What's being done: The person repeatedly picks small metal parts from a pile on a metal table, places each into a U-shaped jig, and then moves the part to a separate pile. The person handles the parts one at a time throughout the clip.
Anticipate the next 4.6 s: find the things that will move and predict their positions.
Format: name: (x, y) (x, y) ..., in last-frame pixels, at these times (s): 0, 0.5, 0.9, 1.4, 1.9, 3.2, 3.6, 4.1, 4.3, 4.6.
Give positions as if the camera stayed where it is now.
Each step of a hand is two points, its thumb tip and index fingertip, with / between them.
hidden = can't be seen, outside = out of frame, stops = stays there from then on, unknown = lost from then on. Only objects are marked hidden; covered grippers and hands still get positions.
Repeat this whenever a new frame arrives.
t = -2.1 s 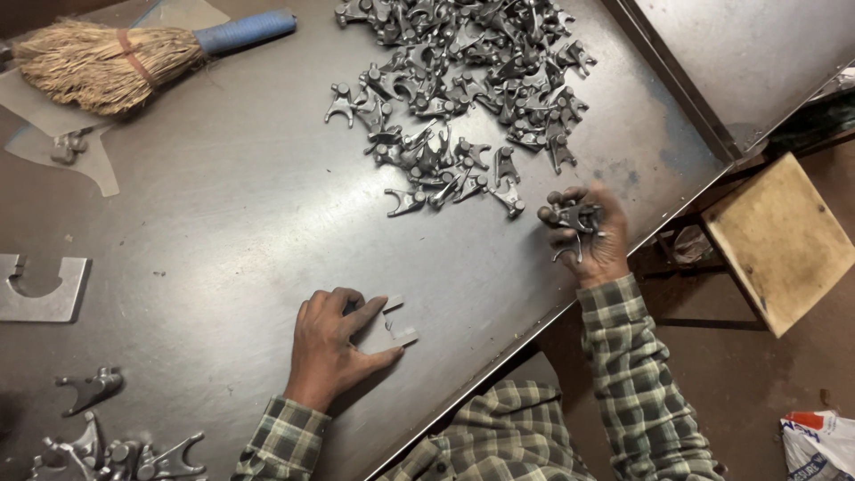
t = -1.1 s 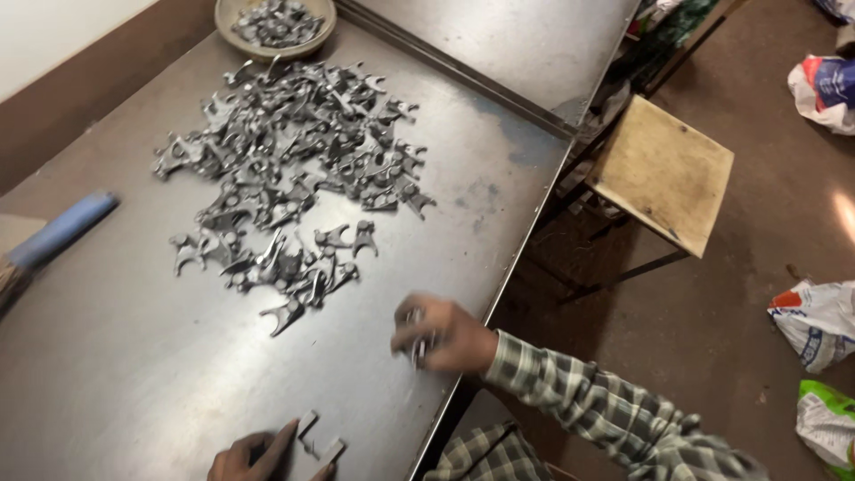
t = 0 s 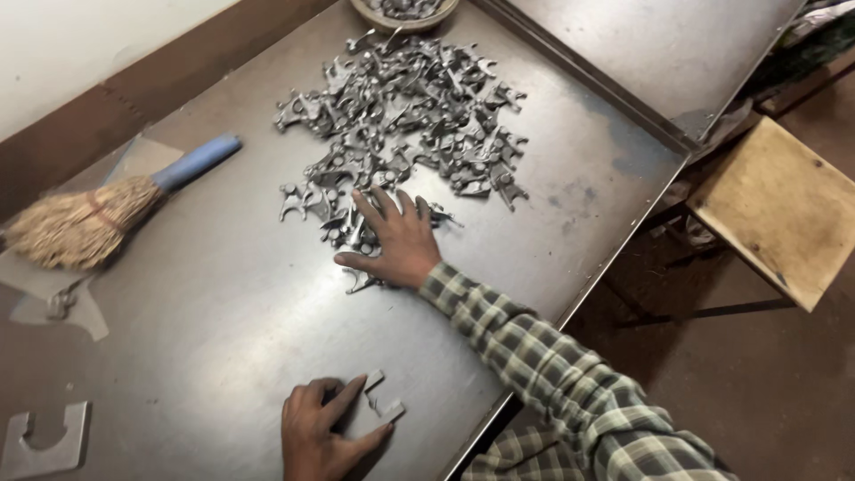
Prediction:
metal shift fork: hidden (381, 290) (397, 351) (398, 385) (392, 389) hidden hidden hidden hidden hidden
metal shift fork: (361, 281) (361, 281) (361, 281) (361, 281) (361, 281) (410, 378) (454, 347) hidden hidden hidden
metal shift fork: hidden hidden (380, 279) (380, 279) (380, 279) (380, 279) (380, 279) (393, 277) (405, 317) (394, 383)
right hand: (348, 260)/(360, 194) (361, 302)/(371, 264) (407, 367)/(403, 348) (412, 390)/(403, 363) (405, 390)/(396, 369) (403, 398)/(391, 376) (424, 371)/(413, 344) (396, 282)/(404, 261) (421, 319)/(417, 294) (413, 384)/(405, 359)

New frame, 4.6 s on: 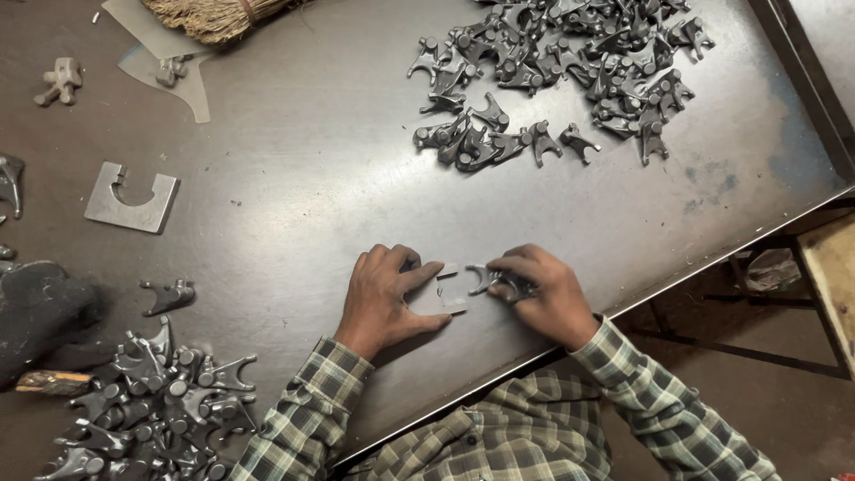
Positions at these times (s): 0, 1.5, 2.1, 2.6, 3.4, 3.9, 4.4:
metal shift fork: (508, 144) (511, 247) (471, 284) (468, 288) hidden hidden hidden
bunch of metal forks: (639, 110) (639, 110) (639, 110) (639, 110) (639, 110) (635, 90) (572, 147)
right hand: (492, 289)/(493, 263) (519, 248)/(521, 229) (496, 293)/(487, 266) (478, 296)/(473, 268) (816, 104)/outside (653, 44)/(672, 26) (546, 138)/(568, 95)

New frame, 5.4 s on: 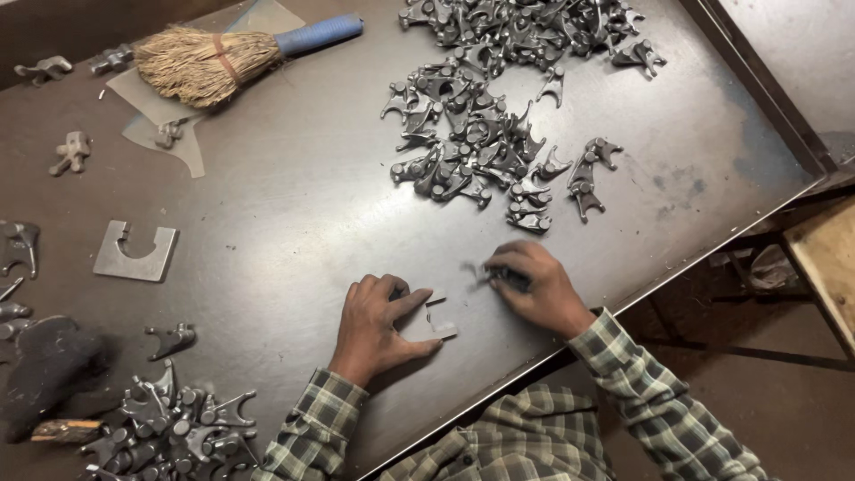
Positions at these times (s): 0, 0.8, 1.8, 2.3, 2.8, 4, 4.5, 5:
metal shift fork: (489, 274) (457, 312) hidden hidden hidden hidden hidden hidden
metal shift fork: (529, 220) (529, 220) (485, 291) (453, 311) (524, 236) hidden hidden hidden
metal shift fork: (528, 206) (528, 206) (528, 206) (528, 206) (520, 211) (455, 310) (476, 309) hidden
metal shift fork: (529, 191) (529, 191) (529, 191) (529, 191) (529, 191) (529, 191) (529, 191) (521, 212)
right hand: (493, 285)/(489, 262) (478, 316)/(475, 294) (495, 307)/(500, 277) (467, 323)/(460, 296) (519, 232)/(521, 212) (470, 319)/(464, 294) (497, 314)/(476, 287) (500, 238)/(494, 217)

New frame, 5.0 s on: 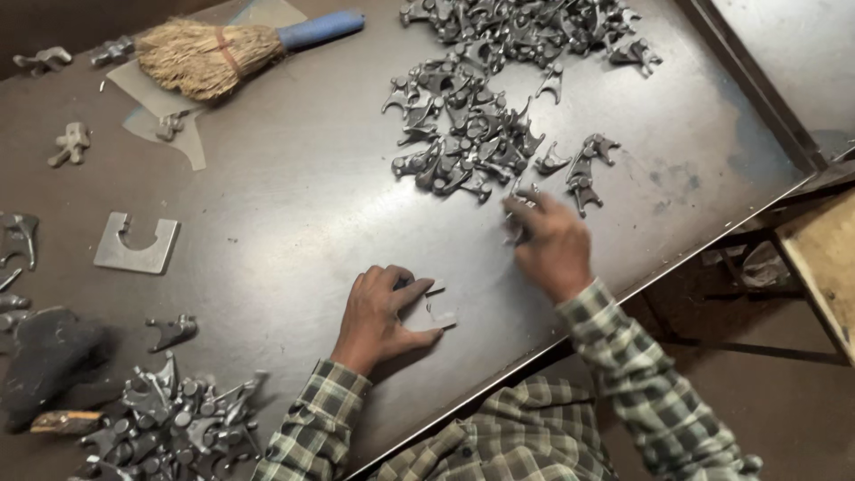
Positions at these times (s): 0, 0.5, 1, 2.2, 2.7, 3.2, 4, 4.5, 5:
metal shift fork: (522, 202) (488, 272) (454, 301) hidden hidden hidden hidden hidden hidden
metal shift fork: (528, 205) (528, 205) (528, 205) (530, 205) (471, 299) (452, 299) hidden hidden hidden
metal shift fork: hidden hidden (475, 189) (475, 189) (475, 189) (475, 189) (475, 189) (496, 199) (480, 283)
right hand: (500, 229)/(495, 209) (501, 273)/(502, 246) (473, 306)/(471, 282) (521, 216)/(538, 198) (486, 305)/(471, 283) (484, 307)/(454, 283) (503, 208)/(523, 213) (506, 209)/(508, 190) (502, 287)/(489, 263)

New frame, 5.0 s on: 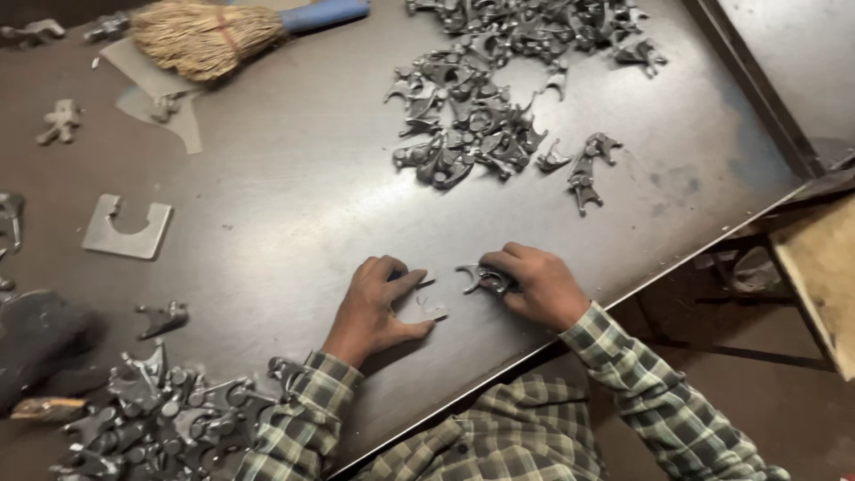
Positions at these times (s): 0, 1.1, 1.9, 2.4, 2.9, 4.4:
metal shift fork: (481, 278) (445, 292) hidden hidden hidden hidden
metal shift fork: (585, 195) (585, 195) (585, 195) (586, 181) (502, 276) hidden
right hand: (502, 283)/(490, 258) (467, 293)/(459, 276) (756, 140)/(795, 110) (577, 191)/(599, 159) (511, 281)/(514, 256) (545, 169)/(557, 161)

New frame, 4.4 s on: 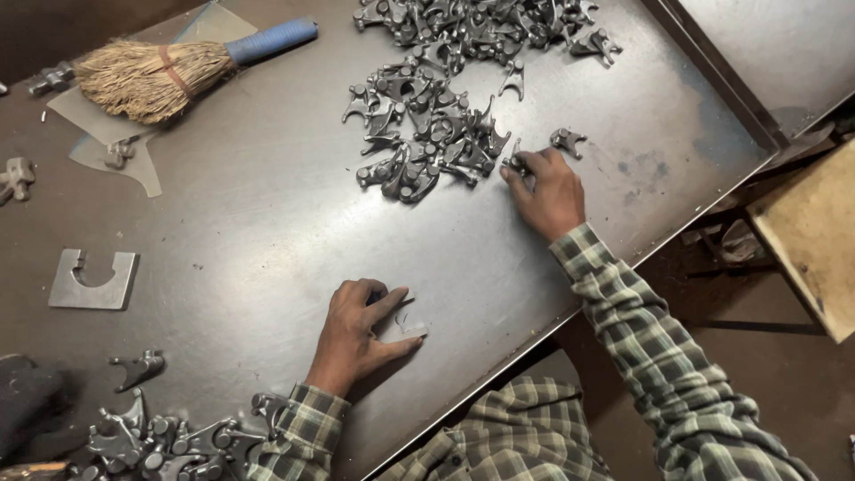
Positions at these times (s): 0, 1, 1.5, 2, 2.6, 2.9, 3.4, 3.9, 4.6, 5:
metal shift fork: (518, 163) (426, 311) hidden hidden hidden hidden hidden hidden hidden hidden
metal shift fork: (547, 165) (547, 165) (550, 168) (516, 235) (429, 309) (515, 246) hidden hidden hidden hidden
metal shift fork: (568, 140) (568, 140) (568, 140) (568, 140) (568, 140) (568, 140) (572, 140) (492, 271) (426, 309) (432, 308)
right hand: (509, 173)/(521, 163) (442, 323)/(430, 295) (564, 193)/(549, 174) (517, 241)/(517, 221) (441, 320)/(428, 294) (511, 255)/(501, 239) (589, 154)/(564, 135) (500, 278)/(502, 252) (442, 316)/(441, 292) (468, 313)/(450, 292)

